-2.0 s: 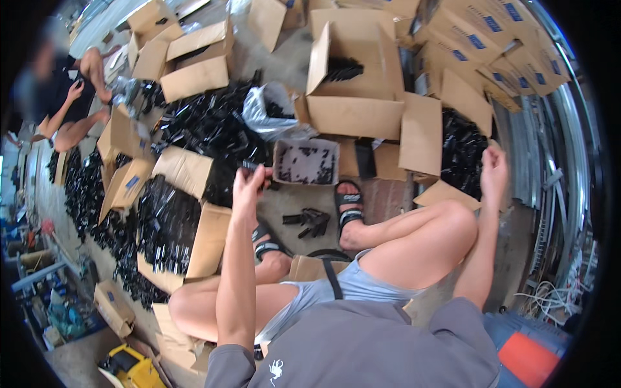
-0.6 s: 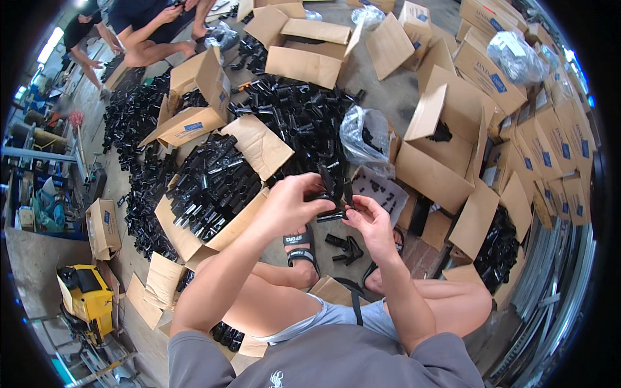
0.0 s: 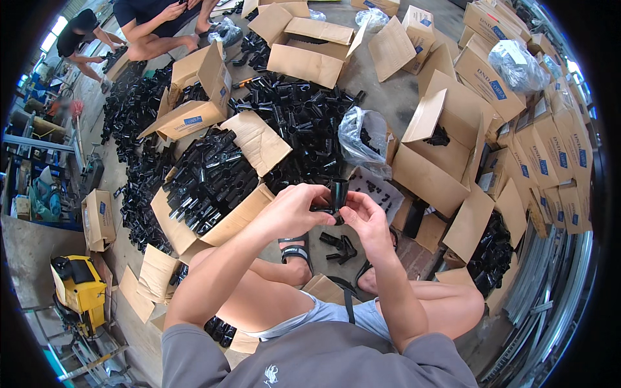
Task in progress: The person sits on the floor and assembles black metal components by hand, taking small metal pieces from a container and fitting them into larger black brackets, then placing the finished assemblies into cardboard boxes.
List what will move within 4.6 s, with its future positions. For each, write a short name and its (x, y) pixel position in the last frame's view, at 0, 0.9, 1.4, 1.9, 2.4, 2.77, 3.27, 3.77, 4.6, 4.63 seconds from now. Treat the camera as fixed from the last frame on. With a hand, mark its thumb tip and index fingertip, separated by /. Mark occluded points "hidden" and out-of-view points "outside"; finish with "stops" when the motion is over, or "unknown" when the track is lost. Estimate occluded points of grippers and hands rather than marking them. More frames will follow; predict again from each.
black metal pipe joint assembly: (333, 201) (335, 204) (341, 189) (323, 173) (322, 173) (296, 156) (280, 130) (308, 136) (327, 151) (329, 150)
small black bolt: hidden hidden hidden hidden hidden hidden (310, 148) (332, 151) hidden hidden
left hand: (329, 221)/(332, 200) (328, 209)/(320, 177) (339, 194)/(337, 169) (329, 187)/(321, 161) (328, 186)/(320, 158) (302, 165)/(288, 138) (249, 128)/(265, 124) (280, 132)/(294, 124) (326, 165)/(313, 127) (329, 165)/(317, 127)
right hand: (341, 209)/(343, 195) (346, 203)/(345, 190) (360, 196)/(359, 180) (373, 145)/(365, 142) (373, 157)/(376, 157) (370, 131)/(374, 129) (314, 160)/(319, 146) (335, 156)/(341, 143) (351, 163)/(346, 154) (352, 164)/(347, 154)

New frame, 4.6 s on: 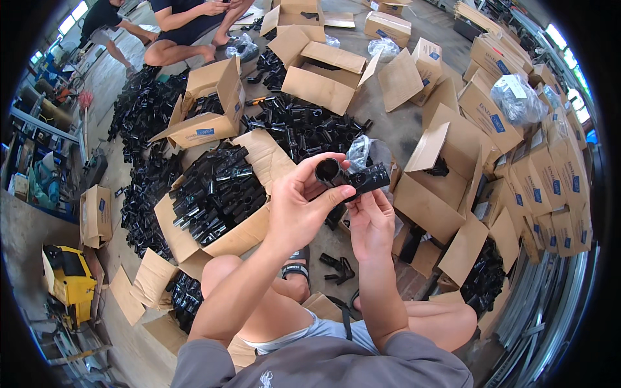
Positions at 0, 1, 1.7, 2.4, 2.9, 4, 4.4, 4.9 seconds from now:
black metal pipe joint assembly: (351, 178) (347, 223) (341, 213) (337, 197) (336, 183) stops
left hand: (353, 191)/(344, 157) (344, 216)/(351, 219) (336, 206)/(338, 198) (334, 192)/(334, 183) (334, 192)/(328, 177) (336, 194)/(331, 179) stops
right hand: (369, 191)/(364, 182) (349, 218)/(357, 206) (373, 224)/(371, 222) (368, 206)/(368, 202) (346, 194)/(345, 185) (349, 195)/(349, 189) (356, 192)/(354, 184) (354, 192)/(353, 184)

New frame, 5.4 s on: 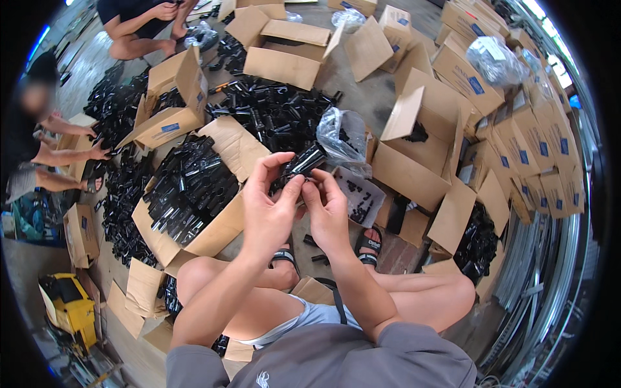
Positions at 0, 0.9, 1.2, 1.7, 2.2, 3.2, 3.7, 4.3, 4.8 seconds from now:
black metal pipe joint assembly: (301, 167) (306, 180) (313, 179) (299, 147) (287, 146) (316, 164) (330, 175) (318, 181) (329, 186)
left hand: (302, 179)/(290, 155) (317, 192)/(306, 171) (317, 190)/(306, 167) (282, 142)/(286, 148) (259, 142)/(284, 147) (306, 178)/(296, 146) (327, 200)/(306, 158) (322, 202)/(300, 162) (329, 206)/(320, 175)
right hand: (305, 183)/(305, 172) (351, 128)/(350, 132) (349, 138)/(351, 143) (355, 123)/(357, 120) (315, 167)/(325, 154) (343, 172)/(342, 158) (345, 181)/(346, 166) (336, 187)/(339, 179) (346, 192)/(348, 177)

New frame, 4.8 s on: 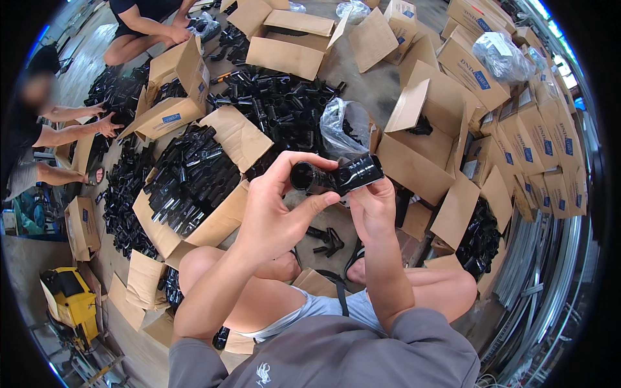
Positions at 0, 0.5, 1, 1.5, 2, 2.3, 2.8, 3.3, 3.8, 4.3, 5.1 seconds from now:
black metal pipe joint assembly: (335, 177) (344, 193) (341, 190) (340, 187) (326, 188) (324, 186) (304, 171) (297, 166) (310, 180) (309, 169) (316, 167)
left hand: (335, 197)/(326, 165) (342, 212)/(339, 178) (340, 209)/(336, 177) (332, 211)/(336, 180) (316, 174)/(326, 171) (312, 171)/(317, 172) (289, 160)/(292, 158) (284, 156)/(285, 154) (298, 171)/(293, 162) (319, 178)/(314, 161) (303, 177)/(299, 164)
right hand: (351, 184)/(354, 167) (350, 198)/(358, 184) (352, 195)/(357, 183) (350, 182)/(339, 178) (330, 178)/(331, 175) (371, 152)/(361, 151) (354, 184)/(354, 181) (348, 169)/(350, 170) (340, 165)/(336, 147) (333, 182)/(333, 173) (332, 187)/(333, 181)

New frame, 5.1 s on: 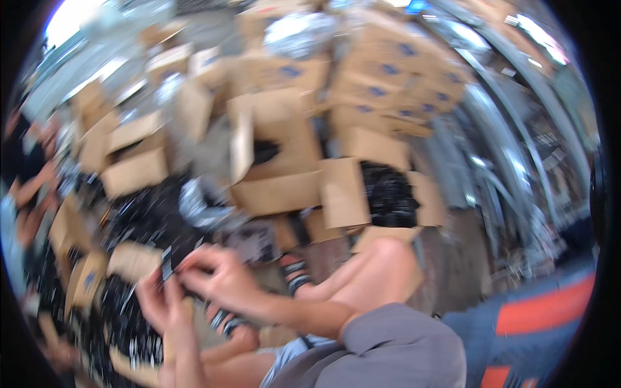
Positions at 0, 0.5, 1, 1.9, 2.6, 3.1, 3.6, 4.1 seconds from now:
right hand: (186, 275)/(185, 269) (185, 272)/(184, 262) (185, 272)/(183, 262) stops

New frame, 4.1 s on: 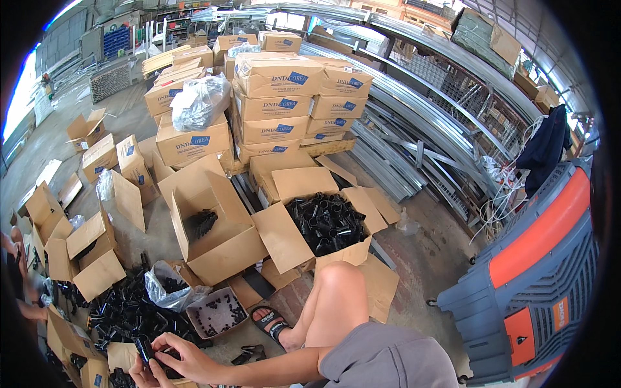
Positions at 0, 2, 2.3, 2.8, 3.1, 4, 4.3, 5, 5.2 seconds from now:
black metal pipe joint assembly: (149, 352) (163, 361) (179, 356) (324, 202) hidden hidden hidden hidden hidden
black metal bracket half: hidden hidden hidden (226, 352) (226, 352) (246, 356) (249, 356) (247, 361) (236, 360)
left hand: (150, 359)/(145, 357) (167, 366)/(148, 354) (179, 362)/(159, 347) (174, 362)/(155, 347) (206, 362)/(194, 348) (246, 359)/(241, 353) (246, 361)/(243, 356) (248, 360)/(242, 357) (242, 360)/(235, 357)
right hand: (159, 353)/(156, 346) (175, 367)/(164, 361) (185, 357)/(174, 352) (317, 208)/(317, 207) (343, 205)/(346, 207) (268, 306)/(270, 304) (262, 314)/(263, 308) (214, 305)/(217, 306) (214, 304)/(217, 306)

